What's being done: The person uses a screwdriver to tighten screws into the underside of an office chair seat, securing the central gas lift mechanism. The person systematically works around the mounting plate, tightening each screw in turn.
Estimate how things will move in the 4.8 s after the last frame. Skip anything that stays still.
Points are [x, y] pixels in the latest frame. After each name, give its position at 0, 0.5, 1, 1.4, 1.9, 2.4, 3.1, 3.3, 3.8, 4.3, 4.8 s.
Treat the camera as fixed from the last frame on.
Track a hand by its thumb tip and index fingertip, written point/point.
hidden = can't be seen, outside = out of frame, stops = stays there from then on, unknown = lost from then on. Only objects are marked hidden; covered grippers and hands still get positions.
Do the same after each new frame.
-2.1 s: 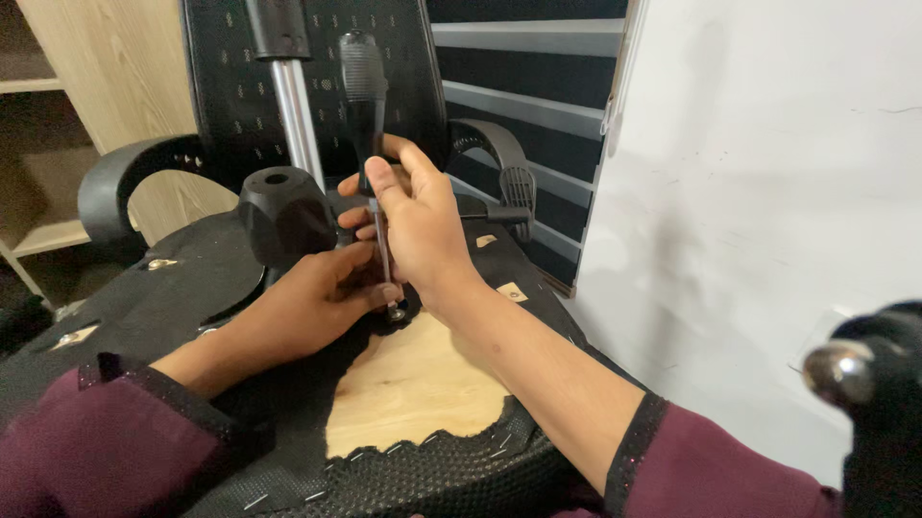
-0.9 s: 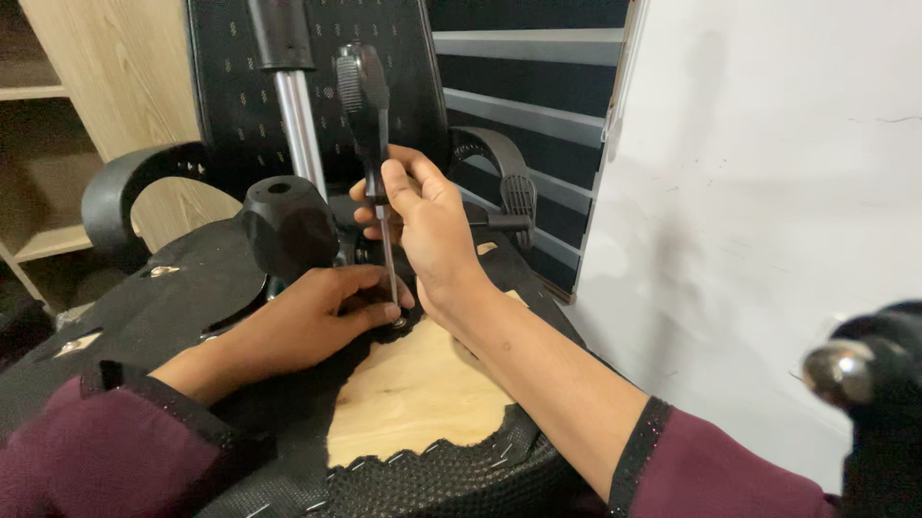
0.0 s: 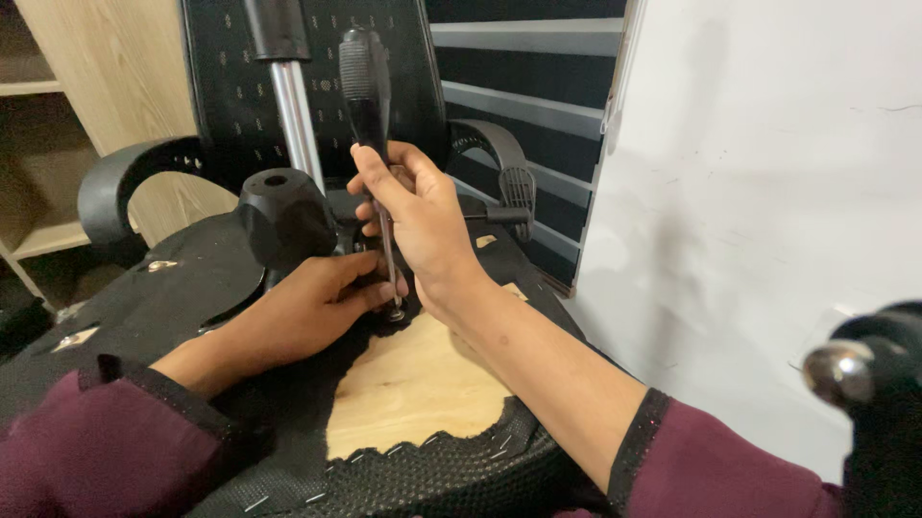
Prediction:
black-handled screwdriver: [376, 173] [378, 176] [360, 176] [360, 175] [372, 176] [356, 179] [365, 175] [358, 173] [362, 178] [357, 177] [394, 181]
left hand: [392, 289]/[402, 289] [389, 290]/[402, 282] [397, 278]/[393, 273] [392, 274]/[395, 273] [395, 275]/[411, 272] [395, 283]/[390, 275] [392, 277]/[390, 275] [391, 277]/[392, 271] [391, 267]/[387, 272] [393, 272]/[383, 270] [399, 283]/[377, 281]
right hand: [363, 153]/[355, 161] [389, 148]/[367, 151] [349, 161]/[338, 175] [375, 155]/[345, 169] [386, 150]/[368, 171] [357, 164]/[355, 165] [357, 162]/[364, 166] [370, 149]/[339, 169] [360, 160]/[360, 168] [354, 168]/[356, 161] [357, 157]/[348, 174]

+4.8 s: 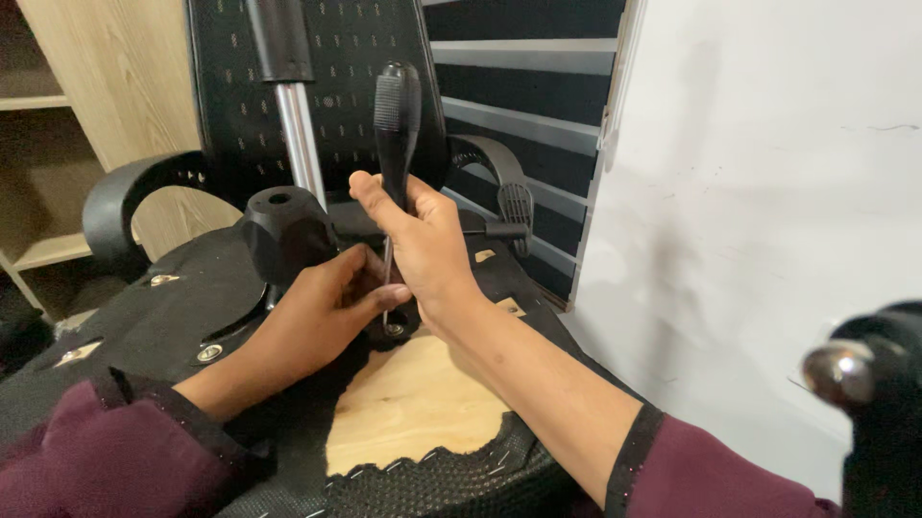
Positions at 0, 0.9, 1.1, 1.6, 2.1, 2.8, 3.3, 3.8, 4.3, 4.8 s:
black-handled screwdriver: [395, 197] [374, 188] [377, 188] [376, 189] [367, 188] [368, 195] [372, 194] [372, 192] [367, 193] [374, 191]
left hand: [399, 296]/[377, 294] [393, 281]/[399, 277] [391, 287]/[396, 282] [392, 282]/[393, 283] [393, 288]/[382, 292] [394, 292]/[381, 293] [395, 288]/[386, 295] [389, 289]/[393, 287] stops
right hand: [359, 175]/[350, 190] [371, 163]/[351, 163] [377, 166]/[353, 164] [374, 161]/[351, 157] [345, 185]/[373, 183] [342, 194]/[350, 189] [356, 186]/[369, 180] [379, 176]/[362, 175] [368, 178]/[374, 174] [366, 177]/[354, 178]

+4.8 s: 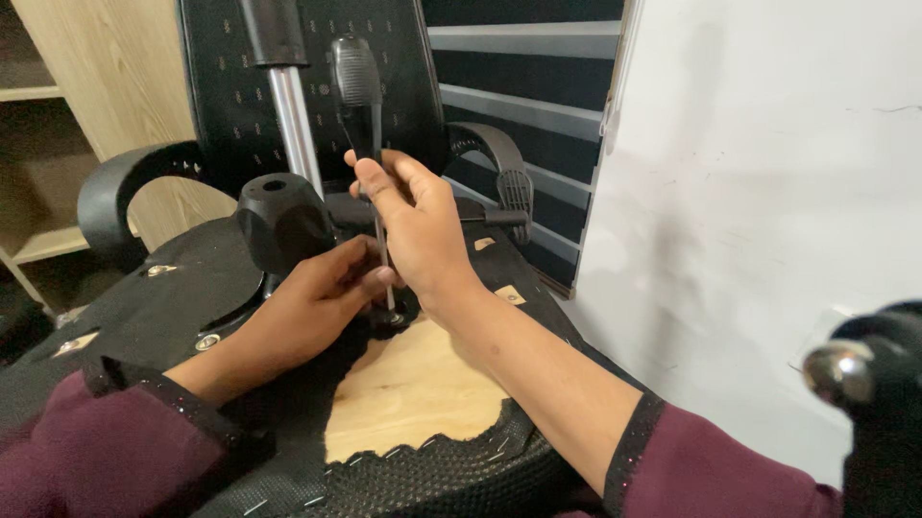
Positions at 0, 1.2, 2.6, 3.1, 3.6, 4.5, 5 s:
right hand: [361, 163]/[349, 164] [351, 165]/[356, 149] [374, 167]/[360, 168] [354, 178]/[365, 161] [348, 174]/[345, 170] [367, 162]/[353, 156] [360, 167]/[364, 154]

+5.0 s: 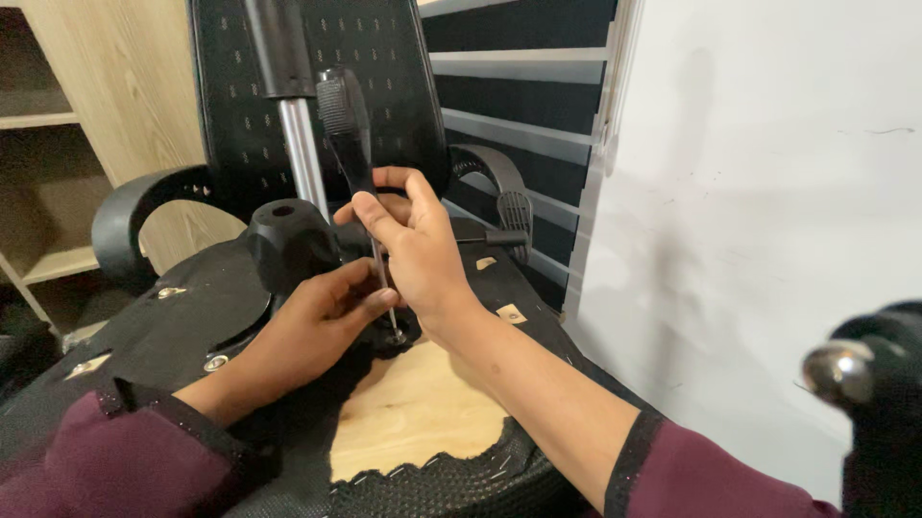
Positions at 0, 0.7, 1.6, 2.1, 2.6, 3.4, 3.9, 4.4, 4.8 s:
left hand: [396, 294]/[399, 291] [390, 290]/[402, 290] [393, 305]/[383, 298] [387, 297]/[393, 293] [394, 296]/[399, 287] [387, 297]/[388, 298] [392, 301]/[405, 289] [392, 307]/[403, 299] [398, 313]/[389, 301]
right hand: [363, 196]/[367, 183] [378, 192]/[361, 180] [345, 214]/[346, 204] [383, 193]/[360, 185] [370, 192]/[360, 179] [366, 197]/[363, 174] [388, 183]/[366, 161] [396, 187]/[369, 176] [354, 199]/[350, 190]

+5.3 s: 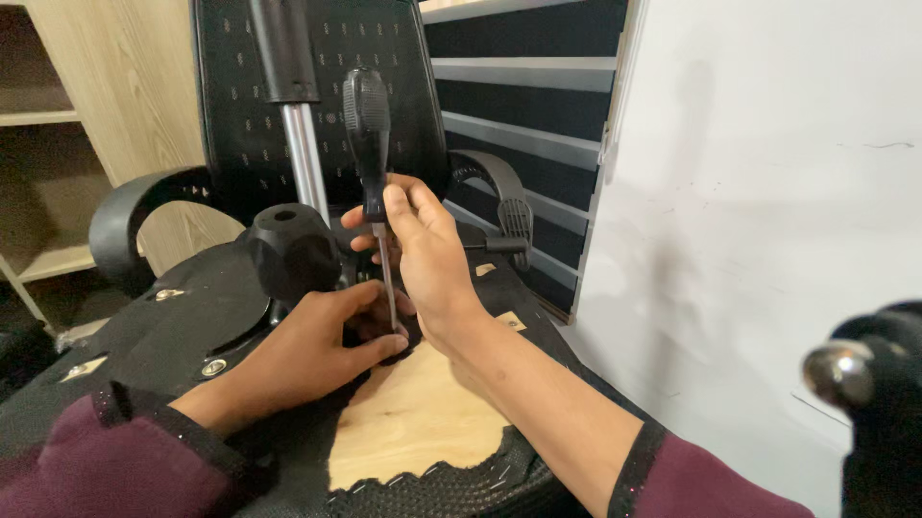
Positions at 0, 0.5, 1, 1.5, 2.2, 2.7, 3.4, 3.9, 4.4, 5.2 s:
black-handled screwdriver: [375, 204] [378, 207] [384, 203] [381, 199] [373, 205] [365, 203] [390, 208] [401, 211] [408, 208] [400, 259]
silver screw: [398, 343] [398, 340] hidden hidden hidden hidden hidden [406, 342] [398, 339] [333, 234]
left hand: [404, 343]/[407, 315] [410, 352]/[407, 321] [407, 345]/[411, 319] [409, 345]/[413, 316] [409, 353]/[408, 327] [417, 351]/[401, 329] [413, 345]/[407, 330] [397, 344]/[404, 328] [403, 328]/[399, 321] [333, 244]/[337, 196]
right hand: [392, 187]/[368, 187] [387, 190]/[376, 180] [402, 183]/[367, 193] [364, 193]/[363, 188] [382, 182]/[367, 189] [374, 189]/[352, 183] [388, 184]/[376, 188] [394, 180]/[386, 186] [404, 176]/[394, 182] [370, 225]/[379, 222]

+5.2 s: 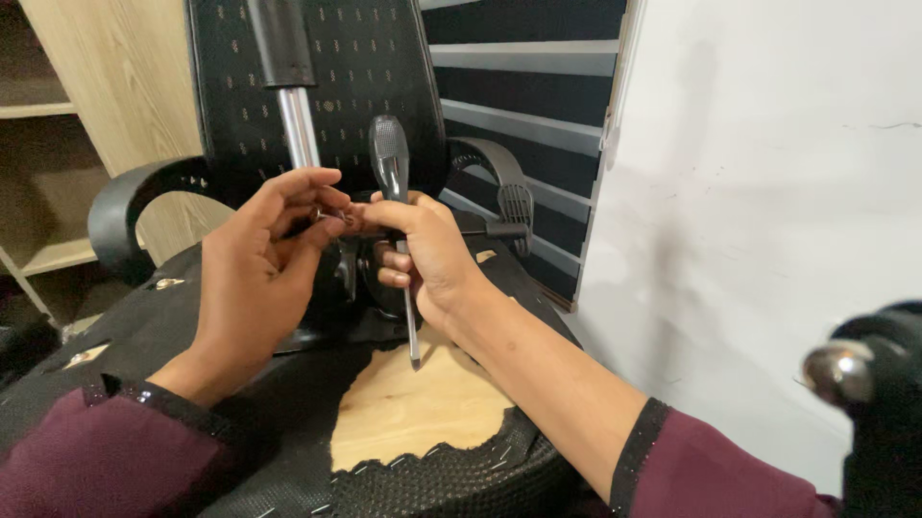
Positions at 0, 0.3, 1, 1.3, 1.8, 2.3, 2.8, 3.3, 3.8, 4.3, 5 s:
black-handled screwdriver: [401, 242] [403, 242] [415, 242] [417, 235] [411, 241] [424, 178] [415, 180] [411, 192] [428, 203] [394, 213] [338, 221]
silver screw: [331, 216] [327, 216] [358, 212] [355, 214] [368, 248] [380, 277] [389, 307] [384, 294] [383, 295] [378, 298] hidden
left hand: [332, 226]/[335, 177] [331, 225]/[330, 175] [349, 231]/[337, 173] [351, 228]/[334, 179] [361, 245]/[364, 216] [362, 255]/[373, 231] [378, 293]/[396, 263] [371, 278]/[387, 259] [373, 288]/[385, 260] [368, 293]/[384, 264] [358, 321]/[357, 295]
right hand: [369, 207]/[378, 204] [363, 217]/[380, 203] [371, 192]/[397, 200] [371, 188]/[400, 192] [362, 200]/[387, 198] [425, 152]/[409, 147] [412, 162]/[403, 162] [397, 171]/[412, 162] [416, 178]/[436, 170] [365, 196]/[362, 185] [335, 200]/[299, 218]

